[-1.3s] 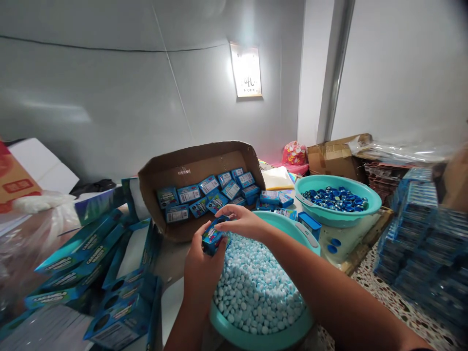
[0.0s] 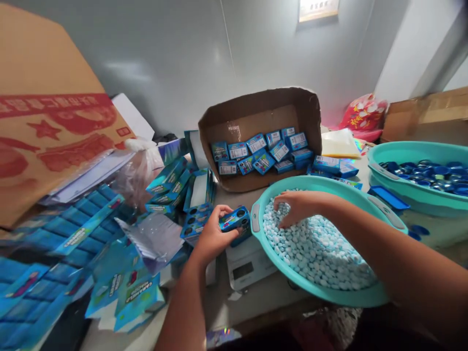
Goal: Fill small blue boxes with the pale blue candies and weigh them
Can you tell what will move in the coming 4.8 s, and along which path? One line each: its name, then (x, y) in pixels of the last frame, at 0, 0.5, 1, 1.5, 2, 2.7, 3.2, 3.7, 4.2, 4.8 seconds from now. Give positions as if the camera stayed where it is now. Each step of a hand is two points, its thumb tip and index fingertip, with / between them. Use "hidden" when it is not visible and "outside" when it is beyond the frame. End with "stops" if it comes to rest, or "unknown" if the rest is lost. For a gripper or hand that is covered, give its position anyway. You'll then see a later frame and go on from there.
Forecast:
small blue candy box: (235, 224) (235, 226) (235, 226) (235, 226) (235, 226) (241, 211) (244, 214) (244, 215) (232, 226) (231, 227)
left hand: (241, 228)/(232, 213) (206, 212)/(202, 209) (196, 210)/(191, 208) (199, 209)/(193, 203) (231, 219)/(224, 204) (243, 223)/(255, 212) (244, 225)/(259, 217) (240, 225)/(251, 212) (235, 228)/(226, 208) (200, 211)/(192, 204)
right hand: (283, 230)/(277, 212) (287, 207)/(281, 207) (283, 200)/(278, 201) (279, 197)/(275, 195) (273, 197)/(274, 199) (256, 194)/(251, 207) (262, 190)/(266, 200) (265, 200)/(271, 207) (275, 227)/(269, 216) (287, 212)/(282, 216)

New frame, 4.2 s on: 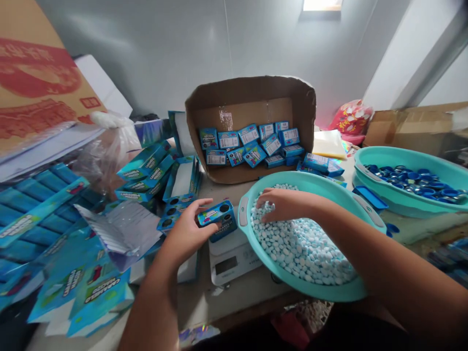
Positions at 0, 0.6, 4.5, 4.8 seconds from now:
small blue candy box: (217, 219) (176, 199) stops
left hand: (221, 221)/(211, 199) (182, 201)/(172, 193) unknown
right hand: (263, 222)/(258, 211) (276, 207)/(270, 210) unknown

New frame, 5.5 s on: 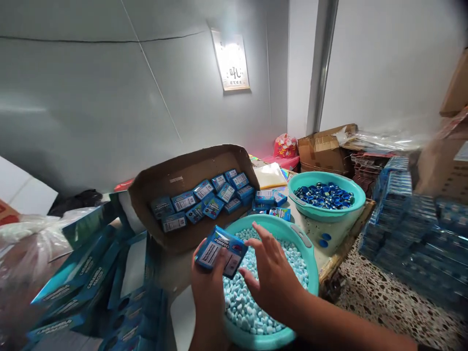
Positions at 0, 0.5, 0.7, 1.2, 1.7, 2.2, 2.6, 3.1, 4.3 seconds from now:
small blue candy box: (221, 253) (219, 243) (222, 245) (229, 241) (232, 241) (236, 242) (237, 247) (238, 251) (239, 252)
handful of pale blue candies: hidden hidden hidden hidden (244, 247) (249, 243) (234, 221) (232, 228) (228, 232)
left hand: (221, 244)/(211, 240) (229, 243)/(215, 237) (232, 246)/(221, 238) (233, 248)/(226, 234) (232, 250)/(221, 233) (233, 252)/(231, 236) (235, 258)/(235, 238) (236, 260)/(238, 238) (237, 261)/(239, 238)
right hand: (239, 275)/(240, 253) (252, 271)/(244, 243) (246, 256)/(246, 236) (242, 241)/(241, 247) (236, 260)/(235, 255) (237, 260)/(243, 251) (222, 221)/(231, 217) (225, 216)/(234, 214) (230, 217)/(232, 226)

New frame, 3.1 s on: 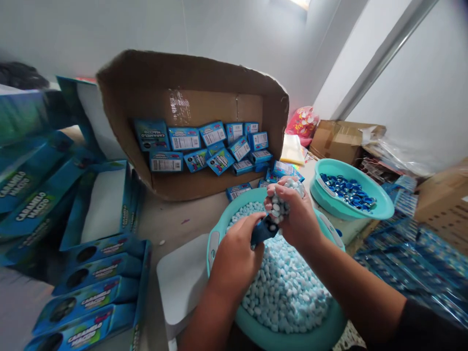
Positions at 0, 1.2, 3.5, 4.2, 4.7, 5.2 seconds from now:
small blue candy box: (263, 231) (262, 231) (258, 221) (263, 227) stops
left hand: (257, 241)/(267, 215) (257, 241)/(266, 216) (253, 233)/(251, 214) (250, 238)/(259, 216) stops
right hand: (276, 186)/(282, 187) (287, 192)/(284, 204) unknown

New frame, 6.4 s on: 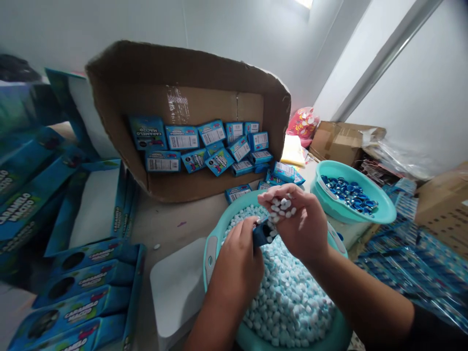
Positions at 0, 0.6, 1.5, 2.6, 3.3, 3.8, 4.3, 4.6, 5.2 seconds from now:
small blue candy box: (263, 234) (262, 230) (251, 229) (255, 230) (271, 207) (290, 215) (290, 215) (296, 217) (285, 220)
handful of pale blue candies: hidden hidden hidden hidden hidden hidden (276, 245) (277, 239) (304, 217)
left hand: (250, 245)/(261, 224) (253, 241)/(254, 219) (253, 238)/(244, 212) (260, 233)/(245, 210) (280, 213)/(269, 210) (292, 225)/(291, 206) (287, 219)/(289, 213) (313, 194)/(308, 200) (302, 179)/(302, 200)
right hand: (294, 191)/(283, 195) (287, 186)/(261, 202) (267, 212)/(268, 223) (259, 226)/(253, 220) (270, 233)/(265, 222) (284, 297)/(266, 256) (269, 265)/(261, 243) (269, 255)/(266, 244) (290, 217)/(289, 220)

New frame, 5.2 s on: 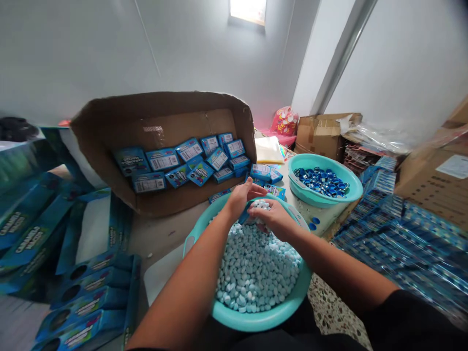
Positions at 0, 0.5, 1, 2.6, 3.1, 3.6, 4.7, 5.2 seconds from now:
small blue candy box: (249, 214) (248, 212) (248, 214) (251, 214) (251, 216) (253, 218) (194, 221) hidden
handful of pale blue candies: (261, 208) (259, 185) (259, 190) hidden hidden hidden hidden hidden
left hand: (254, 177)/(264, 194) (248, 171)/(257, 188) (251, 172)/(253, 192) (252, 178)/(249, 197) (253, 180)/(251, 200) (262, 224)/(268, 201) (195, 234)/(190, 211) unknown
right hand: (248, 210)/(251, 212) (251, 179)/(251, 182) (251, 183)/(250, 186) (256, 179)/(256, 197) (256, 183)/(253, 201) (265, 184)/(257, 204) (245, 263)/(239, 240) (263, 177)/(261, 166)

